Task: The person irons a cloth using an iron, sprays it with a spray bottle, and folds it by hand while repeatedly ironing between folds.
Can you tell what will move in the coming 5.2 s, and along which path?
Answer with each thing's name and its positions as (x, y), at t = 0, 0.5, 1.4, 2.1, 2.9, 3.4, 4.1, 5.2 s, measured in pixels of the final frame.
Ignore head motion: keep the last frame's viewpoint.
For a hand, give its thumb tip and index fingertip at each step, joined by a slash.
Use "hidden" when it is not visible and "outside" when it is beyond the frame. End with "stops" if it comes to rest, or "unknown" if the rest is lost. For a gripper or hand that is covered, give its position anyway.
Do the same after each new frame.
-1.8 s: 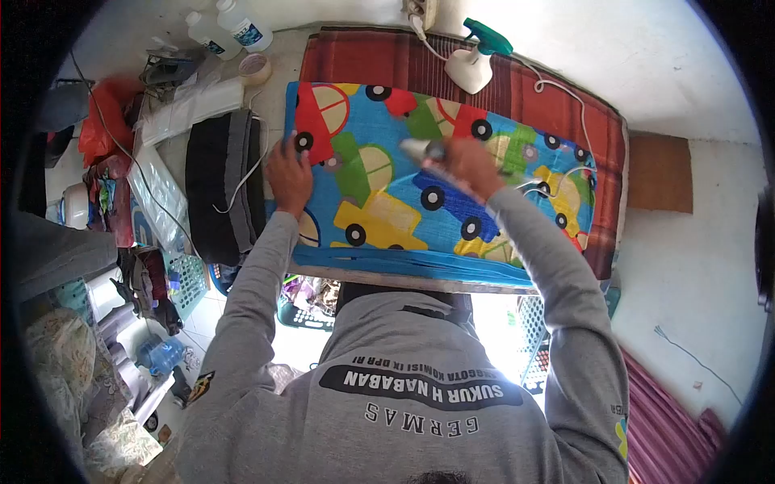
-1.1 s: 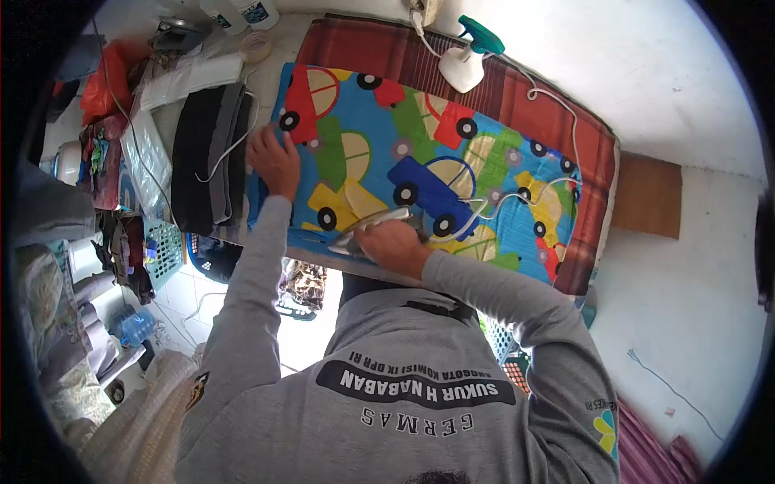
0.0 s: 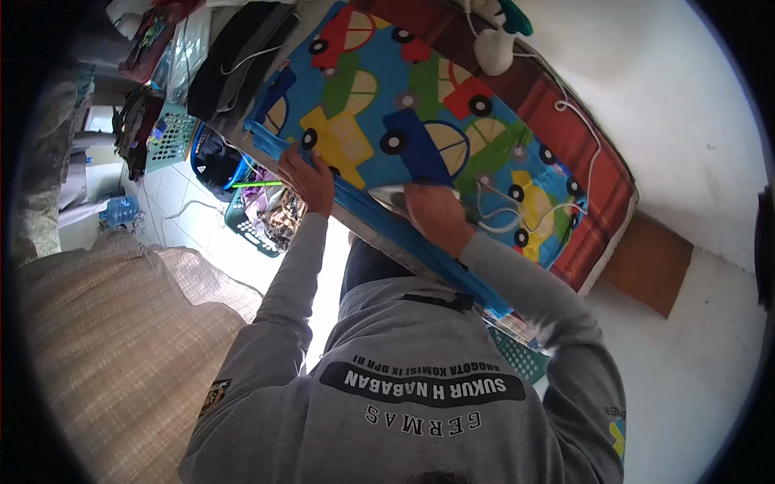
blue car-print cloth: (400, 136) (400, 136) (400, 136) (400, 136) (400, 136) (424, 145) (419, 134) (438, 64)
clothes iron: (409, 201) (540, 158) (515, 234) (564, 182) (571, 276) (580, 285) stops
left hand: (310, 153)/(292, 141) (385, 153)/(371, 129) (459, 188)/(450, 153) (445, 174)/(438, 140) (477, 229)/(482, 196) (496, 314)/(527, 291) (493, 249)/(511, 244) unknown
right hand: (396, 207)/(411, 197) (541, 145)/(545, 142) (509, 242)/(517, 233) (560, 178)/(563, 174) (572, 266)/(581, 271) (525, 293)/(529, 294) (519, 283)/(527, 276) unknown

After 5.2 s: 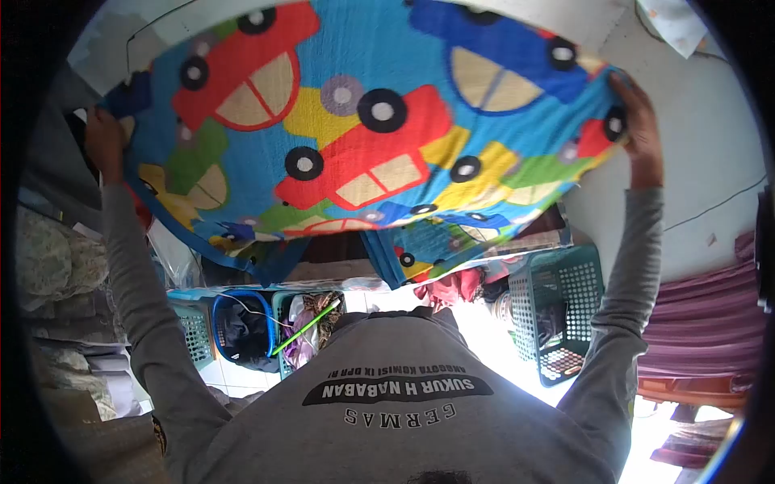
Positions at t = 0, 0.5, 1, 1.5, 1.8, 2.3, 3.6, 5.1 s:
blue car-print cloth: (363, 139) (390, 192) (392, 205) (363, 198) (344, 182) (345, 147) (400, 141) (427, 316)
left hand: (100, 107)/(94, 102) (403, 166)/(392, 157) (409, 150)/(413, 148) (330, 126)/(340, 121) (263, 65)/(280, 61) (155, 109)/(164, 102) (151, 136)/(148, 118) (372, 236)/(373, 232)
right hand: (613, 77)/(602, 68) (430, 74)/(417, 77) (411, 107)/(395, 94) (462, 229)/(457, 224) (463, 206)/(457, 201) (508, 93)/(500, 104) (734, 139)/(732, 135) (430, 317)/(420, 323)

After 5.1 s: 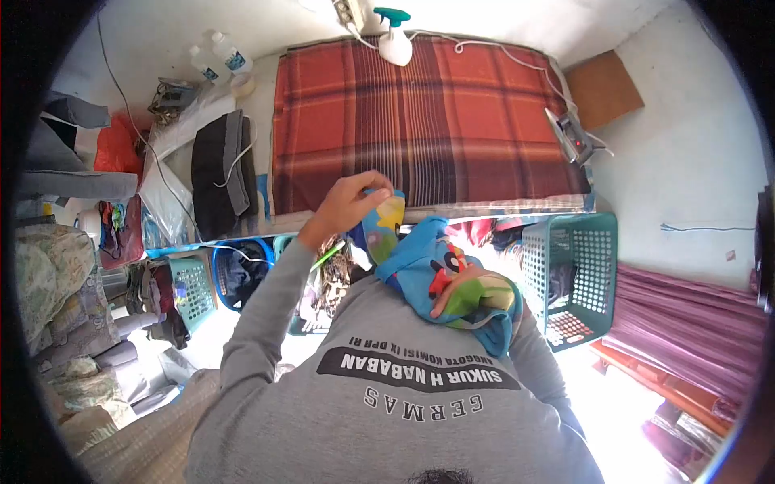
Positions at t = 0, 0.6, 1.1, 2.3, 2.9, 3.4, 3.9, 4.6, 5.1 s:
blue car-print cloth: (442, 278) (457, 267) (460, 239) (448, 208) (256, 183) (191, 234) (165, 281) (192, 328) (209, 283)
left hand: (390, 199)/(390, 191) (356, 179)/(352, 179) (293, 192)/(291, 187) (378, 142)/(379, 129) unknown
right hand: (453, 301)/(440, 304) (495, 288)/(483, 282) (517, 241)/(491, 219) (521, 238)/(513, 233) (458, 252)/(450, 252) (330, 265)/(305, 228) (392, 275)/(371, 253) (437, 389)/(423, 379) (487, 267)/(481, 255)

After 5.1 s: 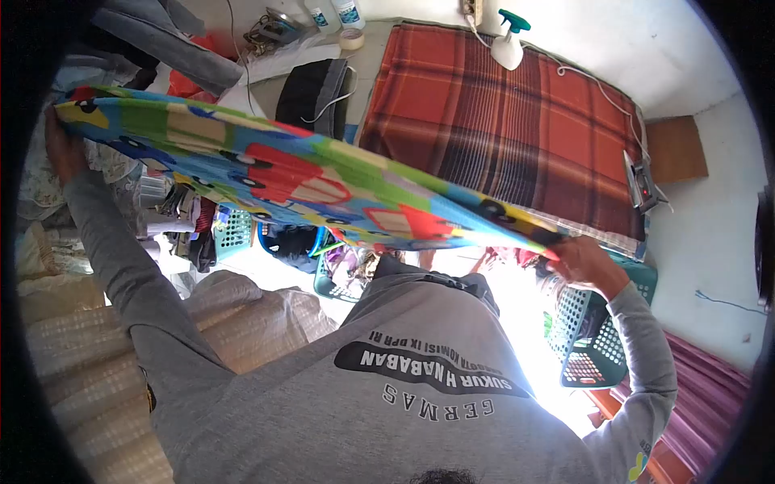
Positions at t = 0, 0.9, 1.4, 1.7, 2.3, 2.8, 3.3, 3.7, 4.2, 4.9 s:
blue car-print cloth: (309, 175) (494, 145) (540, 208) (503, 300) (522, 124) (498, 133) (483, 158) (491, 153) (498, 150) (495, 143)

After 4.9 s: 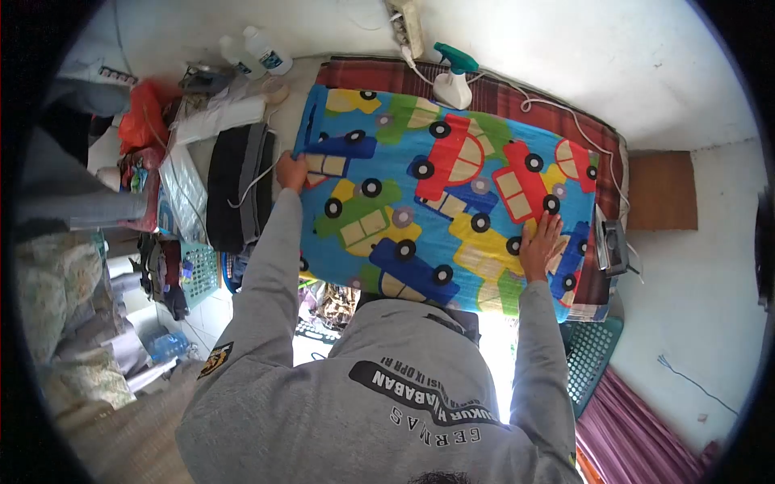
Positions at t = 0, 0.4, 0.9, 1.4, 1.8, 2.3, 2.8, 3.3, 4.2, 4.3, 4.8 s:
blue car-print cloth: (436, 206) (438, 200) (438, 195) (438, 195) (434, 201) (420, 190) (436, 205) (419, 209) (419, 267) (414, 274) (403, 285)
white spray bottle with green trigger: (453, 83) (453, 83) (455, 78) (578, 209) (524, 197) (378, 167) (546, 271) (437, 274) (519, 356) (500, 353) (348, 359)
left hand: (303, 150)/(292, 151) (330, 99)/(318, 100) (358, 127)/(348, 105) (326, 187)/(317, 165) (292, 263)/(273, 259) (288, 269)/(283, 270) (290, 276)/(289, 274) (318, 329)/(314, 323) (298, 350)/(300, 347) (295, 353)/(297, 348) (296, 357)/(300, 352)
right hand: (526, 226)/(548, 211) (536, 176)/(555, 162) (446, 78)/(462, 55) (604, 158)/(600, 160) (550, 147)/(545, 159) (353, 110)/(360, 126) (576, 224)/(570, 232) (451, 214)/(446, 228) (555, 328)/(550, 328) (534, 329)/(529, 327) (318, 342)/(327, 335)

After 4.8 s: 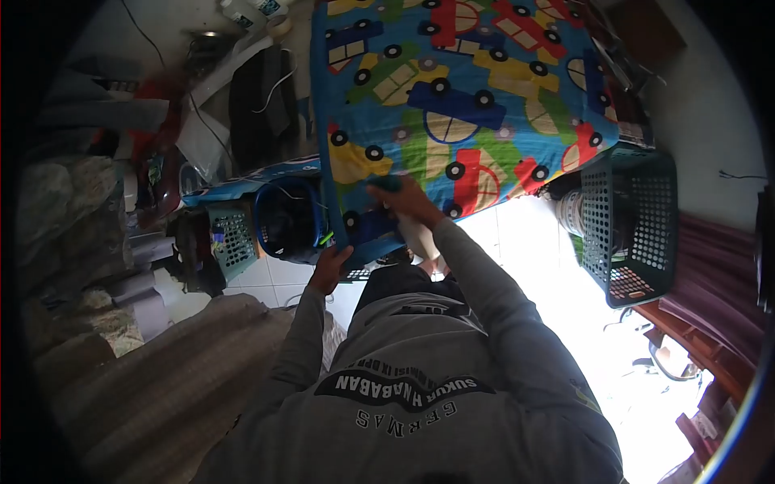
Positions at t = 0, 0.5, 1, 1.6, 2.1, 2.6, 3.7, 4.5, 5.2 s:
blue car-print cloth: (448, 109) (453, 112) (463, 111) (440, 99) (462, 69) (467, 72) stops
clothes iron: (624, 67) (624, 67) (624, 67) (624, 67) (624, 67) hidden (551, 17) (531, 7) outside
white spray bottle with green trigger: (412, 227) (501, 240) (536, 217) (488, 200) (547, 74) outside outside stops
left hand: (349, 247)/(353, 245) (332, 246)/(345, 242) (346, 262)/(334, 245) (336, 256)/(340, 252) (403, 129)/(389, 122) (439, 69)/(418, 59) (486, 17)/outside outside (347, 40)/(326, 32)
right hand: (371, 188)/(381, 191) (498, 199)/(498, 194) (573, 188)/(566, 186) (481, 146)/(485, 147) (530, 8)/(528, 21) outside (542, 14)/(542, 11) (528, 8)/(532, 6) outside

